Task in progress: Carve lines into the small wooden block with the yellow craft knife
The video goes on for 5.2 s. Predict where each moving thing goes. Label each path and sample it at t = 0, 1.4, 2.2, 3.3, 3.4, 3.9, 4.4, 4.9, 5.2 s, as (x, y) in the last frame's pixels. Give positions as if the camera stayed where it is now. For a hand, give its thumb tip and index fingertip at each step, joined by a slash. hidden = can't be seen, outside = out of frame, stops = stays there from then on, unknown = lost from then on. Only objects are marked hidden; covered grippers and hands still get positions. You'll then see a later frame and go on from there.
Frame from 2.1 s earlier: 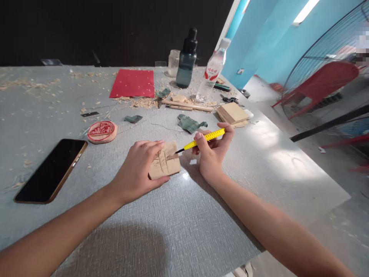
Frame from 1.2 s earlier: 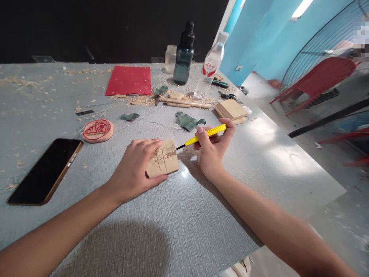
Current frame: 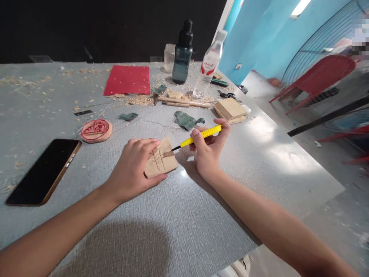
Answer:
yellow craft knife: (199, 136) (202, 134) (199, 136) (201, 137) (200, 137) (199, 137) (200, 137) (200, 140) (200, 146)
left hand: (164, 172)/(162, 142) (165, 174)/(162, 144) (165, 174)/(160, 154) stops
right hand: (194, 129)/(214, 124) (197, 125)/(216, 122) (193, 128)/(212, 124) (193, 129)/(215, 124) (193, 129)/(215, 124) (193, 128)/(214, 125) (194, 129)/(214, 124) (191, 134)/(215, 127) (189, 143)/(218, 135)

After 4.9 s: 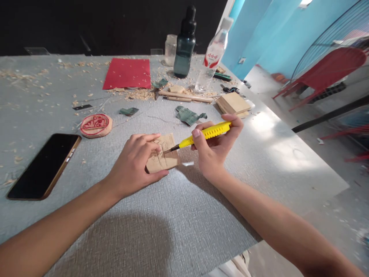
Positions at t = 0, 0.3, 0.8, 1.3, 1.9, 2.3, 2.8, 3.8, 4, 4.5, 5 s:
yellow craft knife: (203, 135) (204, 141) (207, 145) (207, 151) (210, 150) (213, 131) (205, 129) (205, 129) (200, 130) stops
left hand: (167, 170)/(161, 153) (167, 170)/(161, 152) (167, 171)/(161, 152) (166, 170)/(162, 151) (165, 171)/(160, 141) (165, 171)/(159, 144) (165, 171)/(162, 144) (164, 172)/(159, 136) stops
right hand: (194, 129)/(219, 121) (193, 138)/(224, 129) (195, 142)/(228, 133) (187, 155)/(230, 142) (181, 158)/(230, 158) (197, 131)/(243, 107) (203, 119)/(217, 119) (200, 121)/(216, 122) (197, 121)/(212, 124) (196, 123)/(213, 123) (195, 123)/(210, 125)

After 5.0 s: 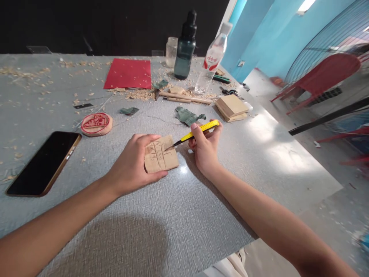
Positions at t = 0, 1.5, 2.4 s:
right hand: (194, 123)/(209, 125) (190, 124)/(201, 123) (190, 123)/(204, 122)

